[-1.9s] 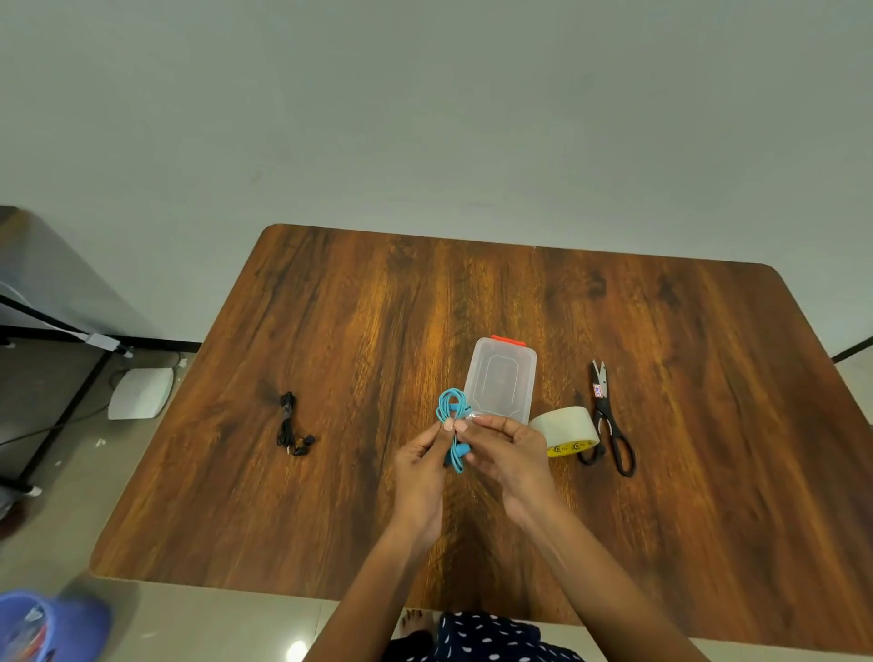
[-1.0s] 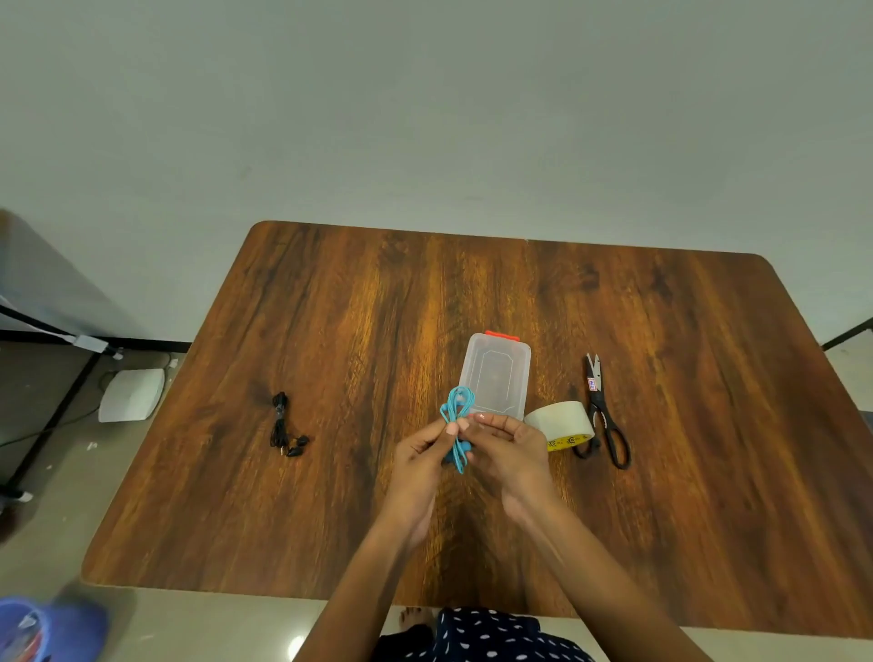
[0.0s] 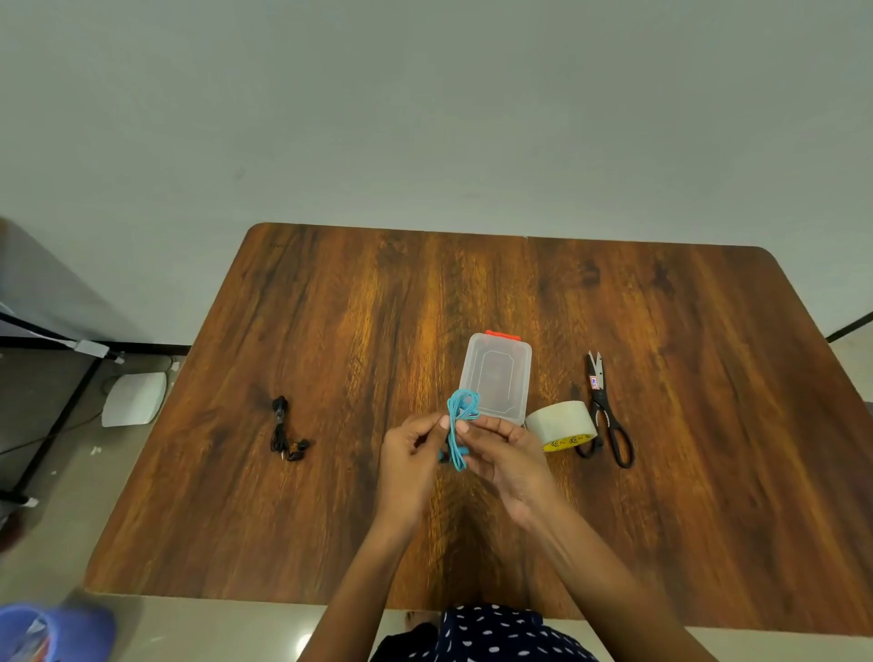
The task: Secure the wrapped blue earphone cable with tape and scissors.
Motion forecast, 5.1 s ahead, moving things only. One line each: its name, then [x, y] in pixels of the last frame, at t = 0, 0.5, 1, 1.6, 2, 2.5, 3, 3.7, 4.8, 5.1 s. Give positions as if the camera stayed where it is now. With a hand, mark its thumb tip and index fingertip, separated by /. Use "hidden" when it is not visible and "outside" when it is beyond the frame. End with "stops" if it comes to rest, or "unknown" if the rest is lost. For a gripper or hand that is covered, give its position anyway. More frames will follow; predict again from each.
left hand: [446, 422]/[461, 411] [436, 419]/[450, 411] [447, 426]/[442, 415] [445, 422]/[446, 414] [440, 431]/[445, 427] [438, 432]/[442, 427] [445, 436]/[454, 428] [449, 444]/[453, 439] [446, 435]/[455, 432] [447, 432]/[454, 421]

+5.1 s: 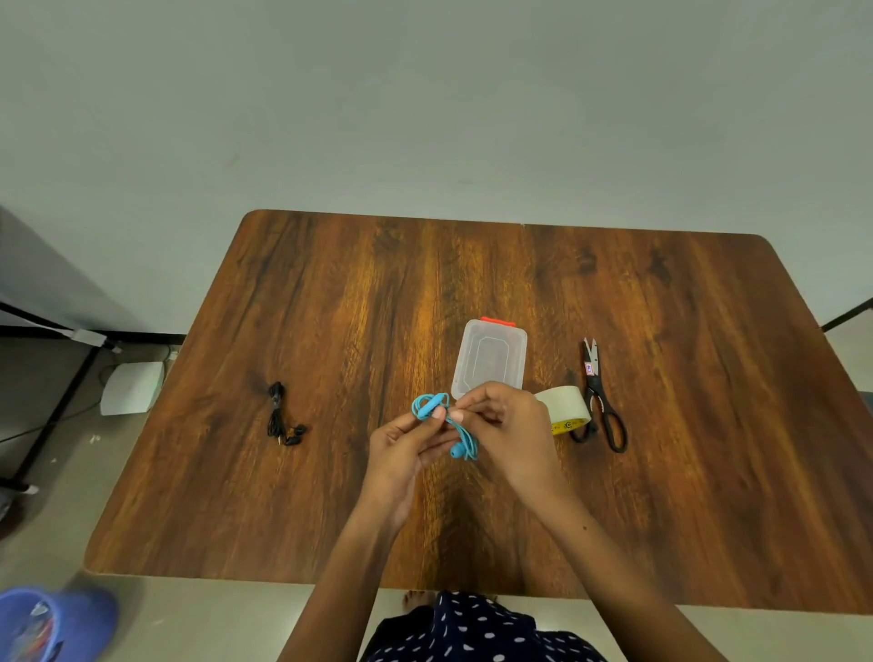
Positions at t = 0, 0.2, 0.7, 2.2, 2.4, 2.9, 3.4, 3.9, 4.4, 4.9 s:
blue earphones: [447, 420] [453, 418] [456, 420] [448, 436] [452, 430] [452, 421] [454, 424] [456, 424] [461, 431] [460, 438]
left hand: [441, 414]/[448, 404] [445, 407]/[453, 399] [447, 408]/[457, 400] [446, 421]/[459, 417] [450, 424]/[457, 425] [451, 420]/[461, 417] [448, 424]/[462, 418] [451, 423]/[463, 424] [464, 436]/[472, 434] [459, 437]/[472, 442]
right hand: [453, 412]/[456, 406] [459, 405]/[465, 396] [461, 409]/[469, 397] [453, 436]/[458, 415] [454, 426]/[469, 411] [460, 413]/[479, 401] [463, 420]/[463, 409] [460, 428]/[450, 416] [466, 432]/[457, 413] [461, 433]/[451, 407]

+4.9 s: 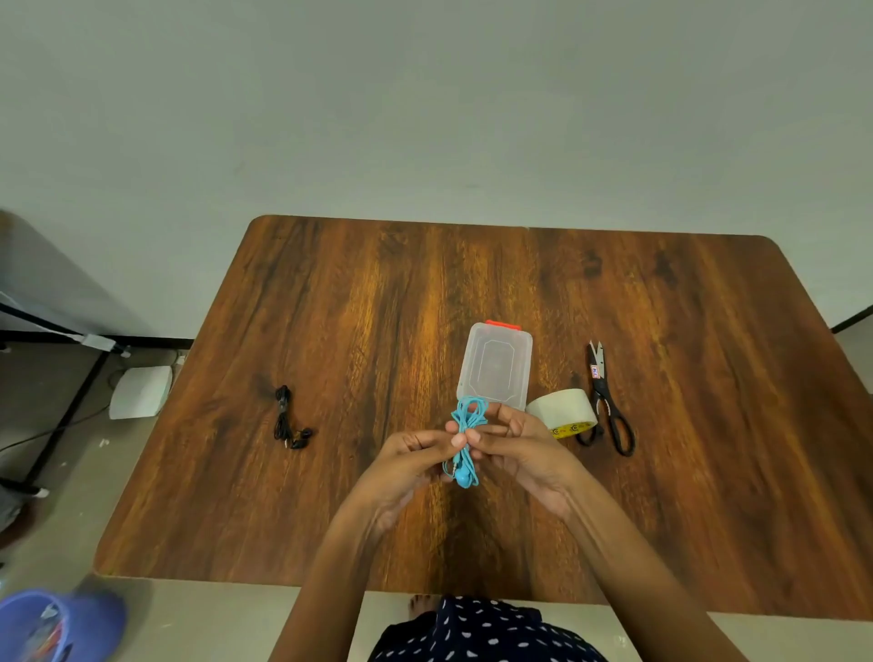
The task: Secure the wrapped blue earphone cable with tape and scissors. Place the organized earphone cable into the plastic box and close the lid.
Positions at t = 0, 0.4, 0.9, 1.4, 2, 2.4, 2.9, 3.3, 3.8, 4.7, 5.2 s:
blue earphones: [465, 441] [476, 441] [470, 445] [472, 444] [477, 443] [471, 433] [436, 420] [340, 403] [318, 399] stops
clear plastic box with red latches: [495, 370] [495, 370] [495, 370] [495, 370] [495, 370] [495, 370] [495, 370] [495, 370] [495, 370] [443, 425] [444, 453]
clear plastic lid: [495, 366] [495, 366] [495, 366] [495, 366] [495, 366] [495, 366] [495, 366] [495, 366] [495, 366] [442, 421] [444, 449]
left hand: [465, 440]/[478, 445] [475, 437]/[488, 446] [468, 443]/[481, 450] [471, 441]/[484, 450] [476, 433]/[490, 447] [467, 430]/[479, 437] [433, 424]/[434, 420] [355, 390]/[338, 401] [338, 398]/[319, 401] [399, 404]/[382, 386] [399, 447]/[394, 431]
right hand: [466, 436]/[456, 409] [475, 439]/[467, 417] [473, 441]/[462, 414] [474, 441]/[464, 413] [475, 438]/[465, 417] [469, 430]/[453, 404] [486, 433]/[477, 419] [443, 431]/[434, 423] [420, 431]/[414, 425] [455, 477]/[428, 434] [489, 470]/[498, 459]

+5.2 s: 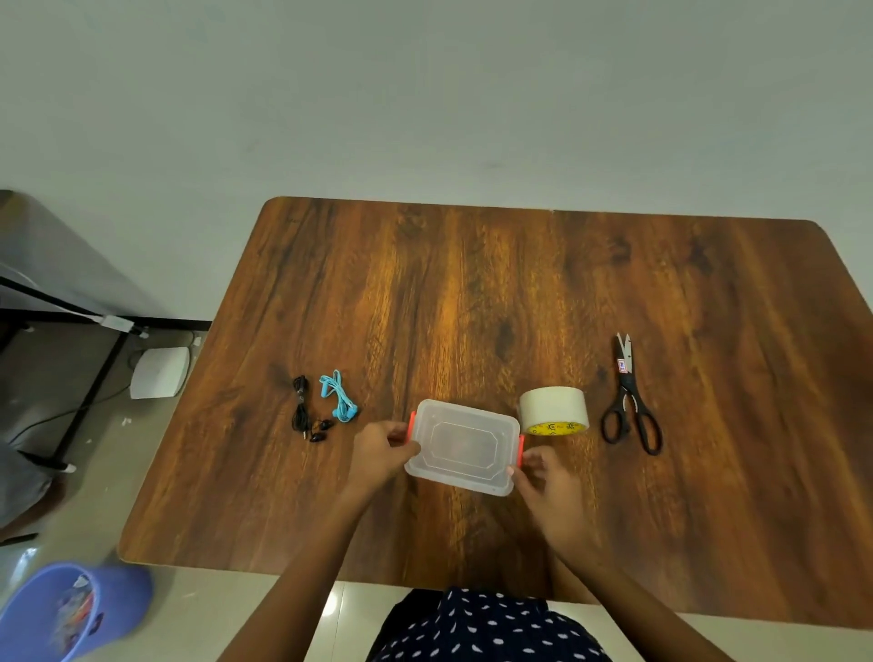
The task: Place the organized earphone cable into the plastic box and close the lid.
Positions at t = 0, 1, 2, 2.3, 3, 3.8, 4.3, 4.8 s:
blue earphones: [338, 394] [338, 394] [338, 394] [334, 391] [423, 402] [450, 452] [446, 466] [448, 464]
black earphones: [304, 410] [304, 410] [304, 410] [304, 410] [304, 410] [304, 410] [302, 394] [368, 378]
clear plastic box with red latches: [464, 449] [445, 453] stops
clear plastic lid: [464, 446] [445, 448] [429, 364] stops
left hand: [418, 443]/[412, 426] [381, 438]/[397, 448] [373, 367]/[387, 380] [355, 400]/[352, 393] [422, 394]/[439, 401] [365, 421]/[370, 430] [312, 406]/[313, 402] [360, 393]/[364, 386]
right hand: [511, 469]/[520, 457] [471, 496]/[472, 440] [479, 387]/[476, 403] [469, 421]/[463, 422] [452, 411]/[447, 414] [459, 457]/[453, 438] [462, 465]/[457, 450] [469, 463]/[466, 451]

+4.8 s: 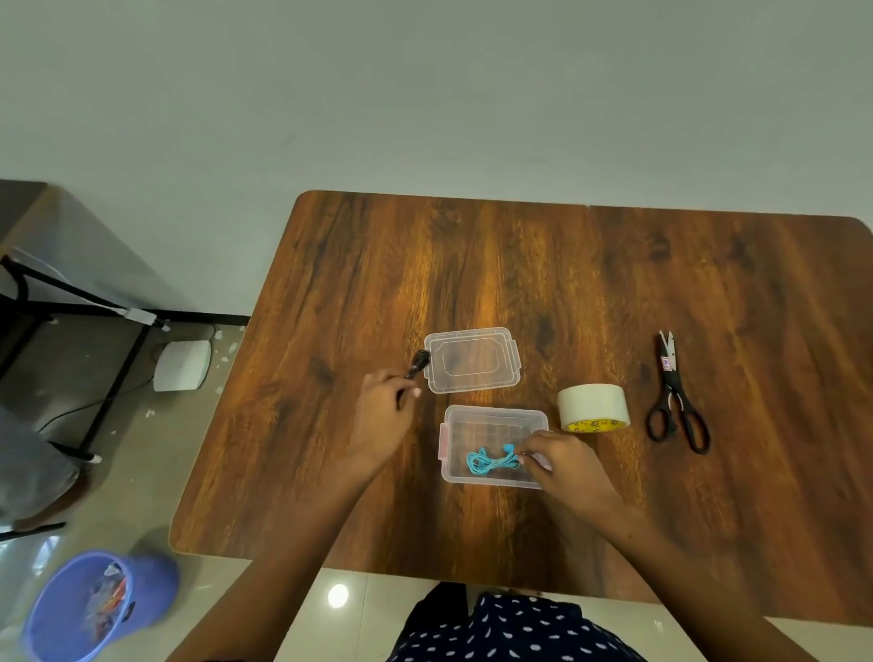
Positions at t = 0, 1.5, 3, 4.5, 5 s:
blue earphones: [494, 461] [494, 461] [494, 461] [494, 461] [500, 406]
black earphones: [413, 373] [492, 434] [492, 434] [492, 434] [479, 397]
clear plastic box with red latches: [494, 445] [494, 445] [496, 450] [496, 448] [492, 404]
clear plastic lid: [472, 359] [476, 360] [496, 447] [496, 445] [492, 401]
left hand: [410, 388]/[412, 381] [442, 380]/[439, 369] [453, 453]/[447, 441] [450, 455]/[454, 430] [467, 445]/[465, 417]
right hand: [519, 459]/[515, 447] [527, 386]/[520, 361] [542, 458]/[552, 443] [533, 486]/[541, 456] [557, 406]/[548, 385]

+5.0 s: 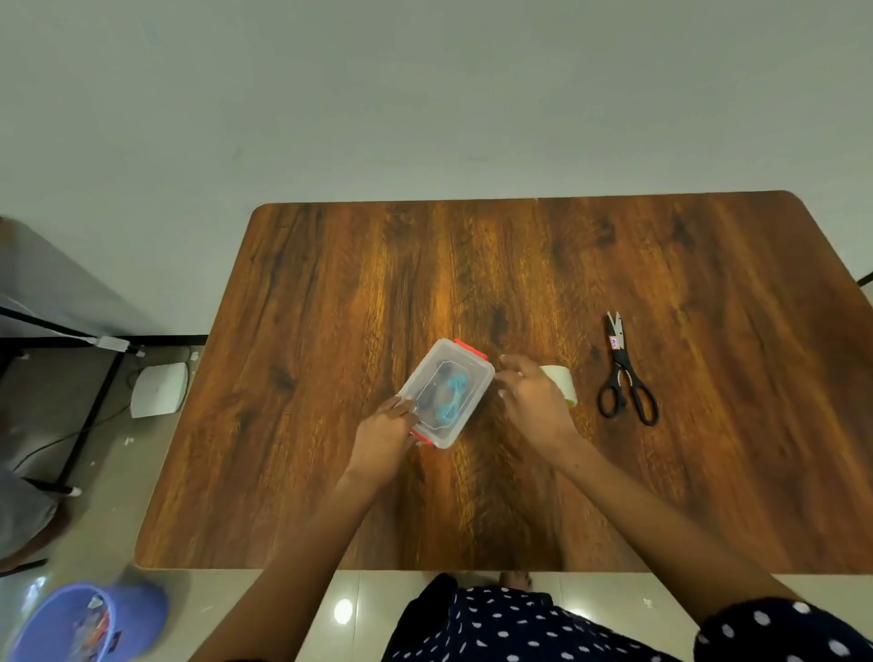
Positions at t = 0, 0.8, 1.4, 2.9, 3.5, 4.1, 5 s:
blue earphones: [452, 396] [460, 361] stops
black earphones: [432, 389] [438, 358] stops
clear plastic box with red latches: [445, 394] [452, 361] stops
clear plastic lid: [445, 392] [452, 358] stops
tape roll with yellow core: [558, 385] [541, 382] [541, 357] [522, 366] stops
black-handled scissors: [621, 363] [621, 363] [621, 363] [620, 361] [569, 365] stops
left hand: [423, 436]/[420, 409] [455, 397]/[445, 381] stops
right hand: [504, 390]/[496, 371] [552, 381]/[563, 363] [552, 370]/[555, 379] [579, 406]/[597, 383] [546, 414]/[563, 390] [555, 413]/[592, 391] [549, 415]/[592, 392]

